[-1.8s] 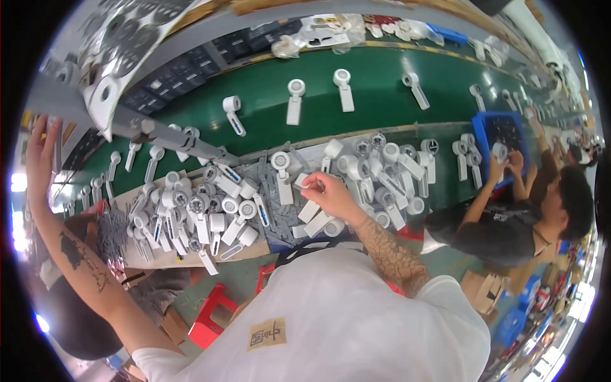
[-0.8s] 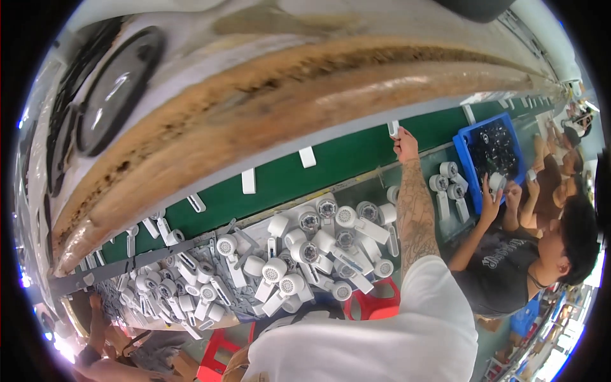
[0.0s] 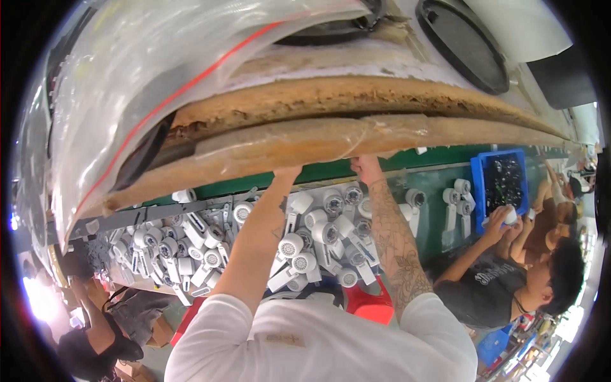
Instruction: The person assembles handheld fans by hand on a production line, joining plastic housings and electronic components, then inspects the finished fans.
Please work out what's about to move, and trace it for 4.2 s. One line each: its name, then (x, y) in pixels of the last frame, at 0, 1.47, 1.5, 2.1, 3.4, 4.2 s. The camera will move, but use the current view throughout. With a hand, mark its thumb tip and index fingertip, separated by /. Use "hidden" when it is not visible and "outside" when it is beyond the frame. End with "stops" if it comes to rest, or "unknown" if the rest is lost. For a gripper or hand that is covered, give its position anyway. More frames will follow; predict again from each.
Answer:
white handheld fan: hidden (201, 222) (203, 227) (221, 262) (211, 235) (220, 253)
left hand: (303, 155)/(286, 140) (196, 205)/(219, 205) (197, 212)/(219, 210) (255, 277)/(239, 245) (214, 230)/(223, 223) (254, 265)/(244, 235)
right hand: (352, 145)/(350, 147) (271, 221)/(270, 212) (272, 223)/(271, 214) (247, 261)/(247, 254) (243, 217)/(243, 212) (239, 253)/(234, 239)

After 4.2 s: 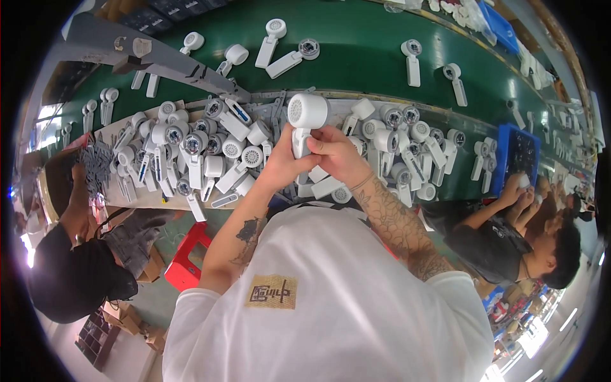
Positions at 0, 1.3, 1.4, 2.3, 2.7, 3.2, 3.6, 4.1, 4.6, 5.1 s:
white handheld fan: (305, 124) (315, 65) (307, 77) (326, 61) (400, 49) (375, 45) (358, 52) stops
white handheld fan: (293, 58) (293, 58) (293, 58) (293, 58) (348, 46) (314, 34) (247, 101) (237, 119) (265, 120) (272, 142)
left hand: (320, 157)/(308, 125) (286, 134)/(284, 135) (303, 123)/(298, 125) (290, 129)/(295, 130) (341, 75)/(334, 66) (317, 74)/(306, 61) (245, 105)/(265, 104) (248, 118)/(257, 116) (303, 146)/(276, 130) (320, 168)/(296, 150)
right hand: (311, 137)/(299, 126) (329, 77)/(337, 81) (331, 73)/(328, 80) (322, 79)/(330, 90) (384, 60)/(387, 70) (378, 68)/(390, 62) (309, 139)/(306, 137) (302, 122)/(307, 119) (299, 134)/(296, 130) (308, 154)/(311, 154)

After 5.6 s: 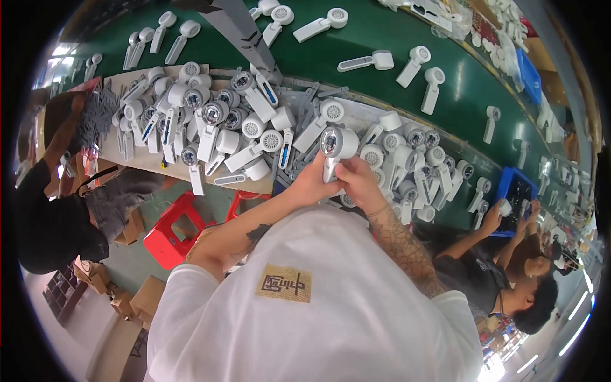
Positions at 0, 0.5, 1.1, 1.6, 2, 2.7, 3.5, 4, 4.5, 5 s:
white handheld fan: (335, 152) (245, 149) (266, 126) (259, 148) (261, 147) (314, 119) (326, 128) (361, 115) (366, 83) (427, 157)
gray plastic strip: hidden hidden (319, 109) hidden hidden (331, 149) hidden hidden hidden hidden
left hand: (343, 185)/(336, 151) (264, 164)/(248, 150) (276, 127)/(276, 120) (269, 149)/(269, 144) (269, 147)/(269, 141) (316, 122)/(314, 117) (333, 166)/(332, 130) (351, 141)/(348, 145) (303, 130)/(303, 126) (410, 92)/(399, 82)
right hand: (337, 167)/(330, 156) (301, 102)/(294, 97) (332, 118)/(328, 111) (313, 112)/(310, 110) (316, 110)/(315, 107) (330, 134)/(331, 124) (335, 143)/(328, 123) (357, 106)/(349, 107) (357, 92)/(364, 99) (429, 154)/(420, 156)

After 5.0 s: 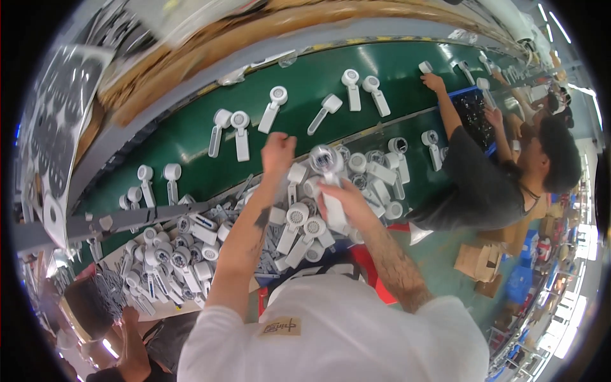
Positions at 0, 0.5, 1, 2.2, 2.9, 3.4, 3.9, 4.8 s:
white handheld fan: (330, 183) (370, 217) (381, 194) (363, 188) (370, 206) (370, 188) (365, 190) (290, 218)
white handheld fan: (325, 113) (311, 108) (260, 219) (263, 211) stops
white handheld fan: (272, 108) (272, 108) (272, 108) (237, 210) (238, 140) stops
white handheld fan: (219, 132) (219, 132) (219, 132) (219, 132) (219, 132) (241, 127) (272, 122) (195, 250)
left hand: (294, 139)/(282, 137) (307, 114)/(316, 114) (250, 227)/(246, 218) (243, 229)/(226, 216) (275, 126)/(262, 123) (274, 115)/(274, 116) (267, 136)/(269, 135) (213, 259)/(196, 256)
right hand: (323, 185)/(322, 190) (374, 215)/(358, 216) (384, 203)/(368, 194) (363, 194)/(351, 187) (363, 215)/(358, 202) (364, 197)/(360, 185) (360, 197)/(353, 187) (298, 230)/(278, 214)

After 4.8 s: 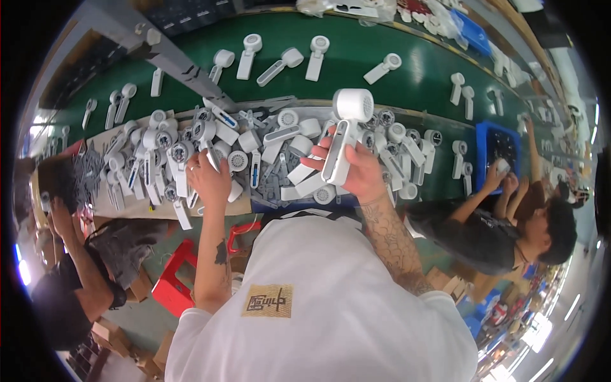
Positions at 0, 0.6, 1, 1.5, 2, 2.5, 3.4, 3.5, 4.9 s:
white handheld fan: (345, 134) (371, 128) (377, 128) (380, 132) (375, 117) (379, 119) (438, 167) (439, 166) (404, 142)
left hand: (221, 160)/(204, 150) (347, 163)/(338, 168) (356, 155)/(350, 162) (352, 155)/(352, 147) (344, 138)/(350, 141) (341, 135)/(349, 153) (394, 170)/(398, 166) (391, 170)/(393, 171) (379, 165)/(368, 172)
right hand: (348, 148)/(332, 127) (363, 127)/(350, 126) (372, 121)/(360, 126) (369, 126)/(360, 128) (368, 117)/(355, 126) (376, 130)/(363, 119) (436, 173)/(416, 169) (433, 172)/(413, 168) (407, 130)/(395, 136)

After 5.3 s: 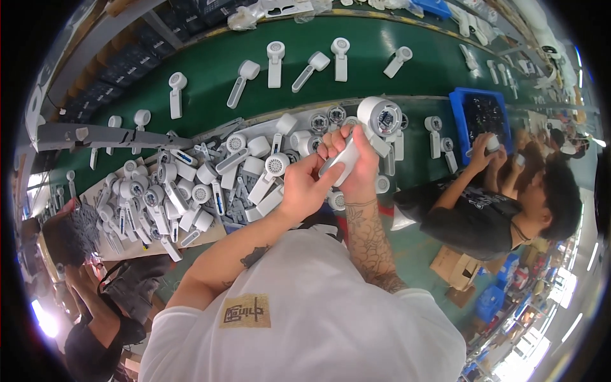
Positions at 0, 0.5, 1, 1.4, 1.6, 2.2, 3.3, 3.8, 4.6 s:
white handheld fan: (360, 140) (373, 141) (396, 194) (395, 192) (397, 194) (420, 203) (405, 165) (408, 149) hidden
white handheld fan: (311, 71) (311, 71) (311, 71) (311, 71) (311, 71) (311, 71) (355, 63) (363, 60) (269, 171)
left hand: (340, 168)/(325, 177) (355, 165)/(339, 170) (371, 215)/(363, 215) (373, 207)/(379, 214) (376, 205)/(381, 209) (405, 232)/(395, 230) (352, 76)/(339, 71) (355, 69)/(355, 71) (269, 195)/(260, 186)
right hand: (361, 127)/(348, 136) (369, 132)/(356, 142) (395, 181)/(388, 185) (392, 184)/(396, 185) (393, 186)/(398, 185) (429, 198)/(412, 207) (398, 165)/(392, 168) (400, 149)/(395, 151) (343, 71)/(357, 68)

